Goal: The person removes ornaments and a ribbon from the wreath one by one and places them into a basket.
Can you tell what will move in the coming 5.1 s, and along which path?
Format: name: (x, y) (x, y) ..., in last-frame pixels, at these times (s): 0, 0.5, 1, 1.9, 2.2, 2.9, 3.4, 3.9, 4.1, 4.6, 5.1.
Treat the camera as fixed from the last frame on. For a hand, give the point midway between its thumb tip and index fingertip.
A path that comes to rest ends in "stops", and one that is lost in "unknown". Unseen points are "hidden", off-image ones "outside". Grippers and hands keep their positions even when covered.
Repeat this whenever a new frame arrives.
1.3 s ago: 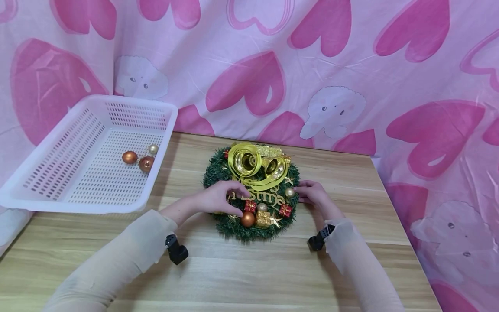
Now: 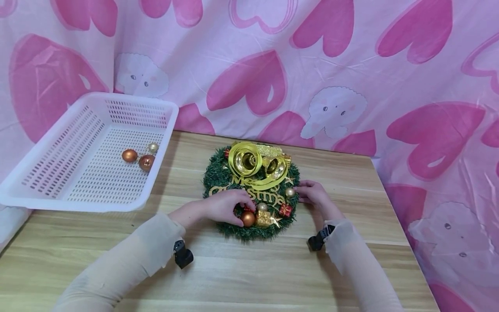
copper ball ornament: (248, 219) (248, 218) (247, 213) (241, 197) (237, 189) (225, 177) (211, 162) (197, 151) (187, 146) (168, 141) (153, 139)
left hand: (249, 221) (248, 222) (248, 217) (243, 200) (238, 192) (228, 179) (214, 164) (198, 152) (188, 147) (169, 142) (155, 140)

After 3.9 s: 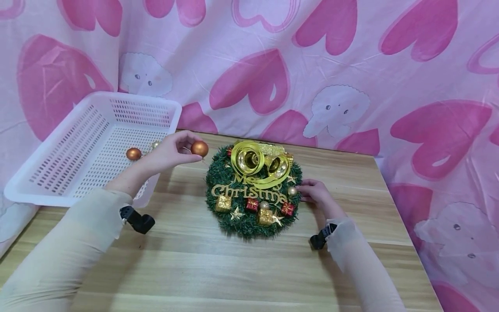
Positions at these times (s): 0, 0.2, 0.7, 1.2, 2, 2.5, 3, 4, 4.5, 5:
copper ball ornament: (200, 149) (190, 144) (171, 139) (157, 138) (140, 150) (139, 160) (95, 195) stops
left hand: (201, 150) (191, 145) (172, 140) (158, 139) (141, 151) (141, 162) (141, 164) (173, 151) (199, 155) (211, 160)

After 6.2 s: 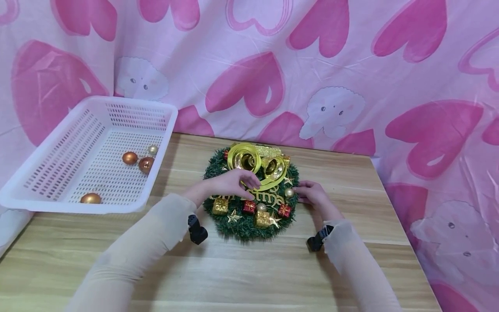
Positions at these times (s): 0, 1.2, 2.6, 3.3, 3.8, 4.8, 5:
small gold ball ornament: (261, 208) (262, 209) (259, 189) (247, 178) (235, 169) (200, 146) (188, 143)
left hand: (257, 193) (265, 209) (261, 191) (248, 179) (237, 169) (202, 145) (190, 141)

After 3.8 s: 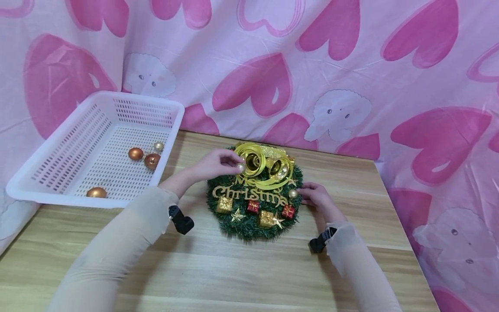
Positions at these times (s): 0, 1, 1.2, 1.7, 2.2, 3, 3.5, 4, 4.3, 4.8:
small gold ball ornament: (240, 168) (206, 145) (194, 141) (175, 136) (159, 136) (140, 139) (133, 140) (137, 153) (141, 163) (151, 175)
left hand: (243, 168) (208, 144) (196, 140) (175, 135) (158, 134) (139, 137) (133, 137) (135, 150) (141, 161) (141, 149)

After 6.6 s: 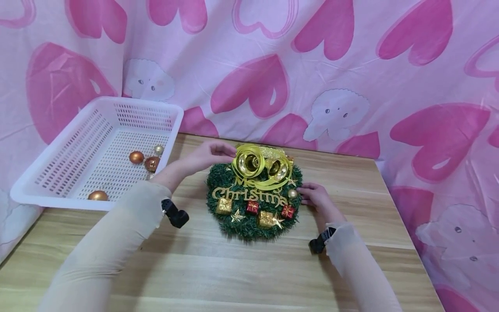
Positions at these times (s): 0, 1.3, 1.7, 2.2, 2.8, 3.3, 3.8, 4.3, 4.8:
small gold ball ornament: (292, 194) (292, 194) (292, 194) (293, 194) (293, 194) (293, 192) (294, 187) (289, 182) (280, 172)
left hand: (235, 156) (288, 182) (297, 186) (298, 196) (296, 198) (297, 194) (299, 190) (293, 184) (284, 174)

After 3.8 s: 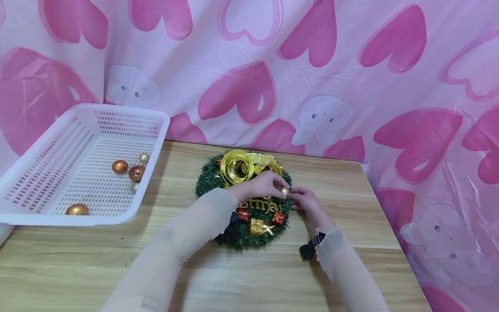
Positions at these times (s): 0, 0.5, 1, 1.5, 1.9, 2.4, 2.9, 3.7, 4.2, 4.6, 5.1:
small gold ball ornament: (285, 192) (279, 187) (270, 177) (249, 169) (234, 163) (207, 152) (185, 145) (146, 143) (126, 148) (119, 155) (118, 165)
left hand: (289, 194) (283, 189) (274, 179) (253, 171) (237, 164) (209, 153) (186, 146) (147, 142) (127, 147) (120, 155) (121, 166)

